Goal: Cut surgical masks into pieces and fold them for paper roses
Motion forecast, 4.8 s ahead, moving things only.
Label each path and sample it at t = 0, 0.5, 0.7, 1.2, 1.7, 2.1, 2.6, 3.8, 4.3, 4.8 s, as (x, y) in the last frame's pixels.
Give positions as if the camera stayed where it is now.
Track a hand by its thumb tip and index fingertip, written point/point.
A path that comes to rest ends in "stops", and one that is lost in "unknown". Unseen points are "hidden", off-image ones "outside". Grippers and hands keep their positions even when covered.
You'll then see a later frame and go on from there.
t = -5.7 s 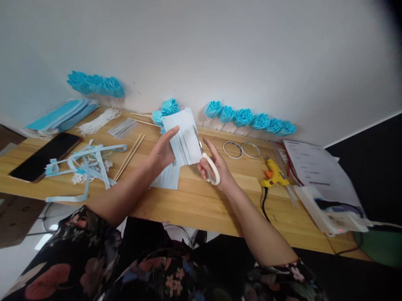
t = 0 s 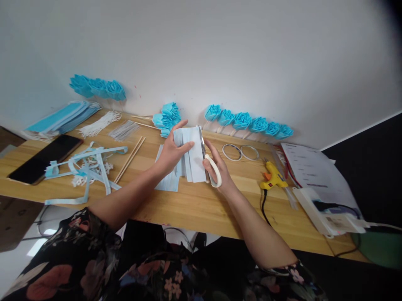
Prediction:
white-handled scissors: (206, 156) (206, 156) (204, 157) (206, 157) (206, 156) (206, 157) (216, 151) (208, 153) stops
pale blue pleated surgical mask: (192, 153) (193, 153) (190, 153) (191, 157) (191, 156) (191, 157) (189, 141) (176, 129) (171, 121) (168, 123)
left hand: (195, 142)/(188, 122) (195, 141)/(188, 122) (194, 140)/(186, 120) (197, 145)/(190, 123) (197, 145)/(190, 122) (196, 144)/(189, 122) (183, 132)/(189, 124) (179, 124)/(186, 129) (181, 123)/(184, 137) (184, 134)/(179, 147)
right hand: (201, 158)/(204, 139) (200, 158)/(204, 139) (199, 158)/(202, 140) (201, 157)/(204, 140) (202, 158)/(205, 140) (201, 157)/(205, 140) (212, 148)/(216, 135) (200, 157)/(204, 138) (202, 158)/(202, 140) (201, 157)/(207, 137)

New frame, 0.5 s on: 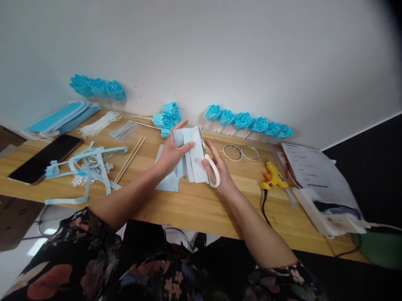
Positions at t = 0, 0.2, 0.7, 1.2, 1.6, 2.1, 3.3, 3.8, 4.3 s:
white-handled scissors: (206, 156) (205, 157) (206, 157) (206, 156) (206, 157) (217, 151) (208, 153) stops
pale blue pleated surgical mask: (193, 153) (191, 153) (192, 156) (191, 156) (192, 156) (190, 141) (176, 129) (171, 121) (168, 123)
left hand: (195, 141)/(188, 122) (194, 140)/(186, 120) (198, 145)/(190, 123) (197, 145)/(190, 122) (197, 144)/(189, 122) (184, 132)/(190, 124) (179, 124)/(186, 129) (181, 123)/(185, 137) (184, 134)/(179, 147)
right hand: (200, 158)/(204, 139) (200, 158)/(203, 140) (201, 157)/(204, 140) (202, 157)/(205, 140) (201, 157)/(206, 140) (213, 148)/(217, 135) (200, 157)/(205, 138) (203, 158)/(202, 140) (202, 157)/(208, 137)

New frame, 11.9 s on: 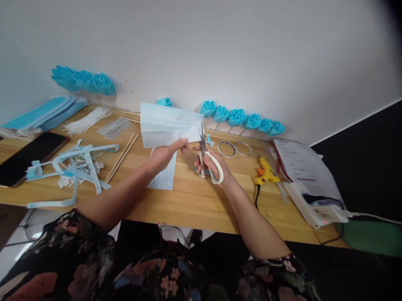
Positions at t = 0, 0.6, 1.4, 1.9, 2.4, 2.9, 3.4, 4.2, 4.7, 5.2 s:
pale blue pleated surgical mask: (171, 125) (176, 134) (176, 135) (176, 135) (178, 135) (179, 135) (180, 135) (175, 134) (172, 133) (176, 137)
left hand: (187, 138)/(183, 150) (190, 144)/(186, 157) (190, 143)/(186, 157) (191, 144)/(187, 157) stops
right hand: (203, 154)/(194, 150) (205, 153)/(197, 153) (205, 153)/(200, 156) (204, 152)/(201, 155) (204, 152)/(203, 158) (207, 152)/(203, 156) (205, 151)/(204, 158) (205, 151)/(204, 157) (199, 156)/(195, 154) (202, 154)/(199, 155)

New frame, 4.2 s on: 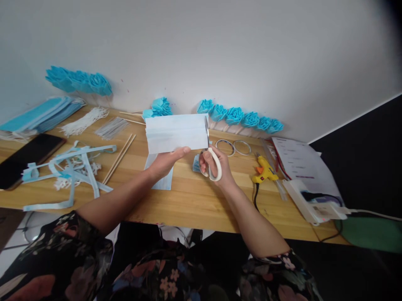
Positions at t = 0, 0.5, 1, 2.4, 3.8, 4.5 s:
white-handled scissors: (209, 150) (202, 152) (205, 151) (206, 150) (199, 155) (211, 147)
pale blue pleated surgical mask: (173, 133) (169, 132) (173, 136) (174, 137) (165, 131) (179, 132)
right hand: (202, 150)/(202, 157) (197, 155)/(193, 153) (199, 154)/(197, 155) (199, 152)/(200, 160) (190, 157)/(189, 149) (204, 146)/(200, 144)

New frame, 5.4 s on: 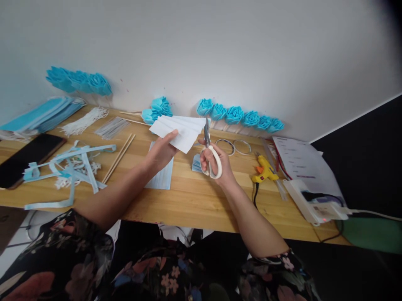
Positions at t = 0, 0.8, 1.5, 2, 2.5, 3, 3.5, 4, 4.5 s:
white-handled scissors: (209, 147) (203, 150) (215, 144) (208, 148) (214, 144) (208, 147) (203, 151) (207, 148) (200, 153)
pale blue pleated surgical mask: (178, 132) (170, 132) (182, 133) (176, 134) (177, 133) (177, 133) (170, 133) (173, 132) (165, 134)
left hand: (180, 129)/(181, 125) (179, 130)/(178, 119) (192, 147)/(193, 134) (187, 140)/(187, 124) unknown
right hand: (202, 146)/(198, 142) (195, 152)/(192, 146) (210, 143)/(204, 140) (201, 148)/(198, 145) (208, 144)/(202, 142) (202, 148)/(198, 144) (196, 153)/(192, 147) (200, 149)/(197, 143) (192, 157)/(188, 149)

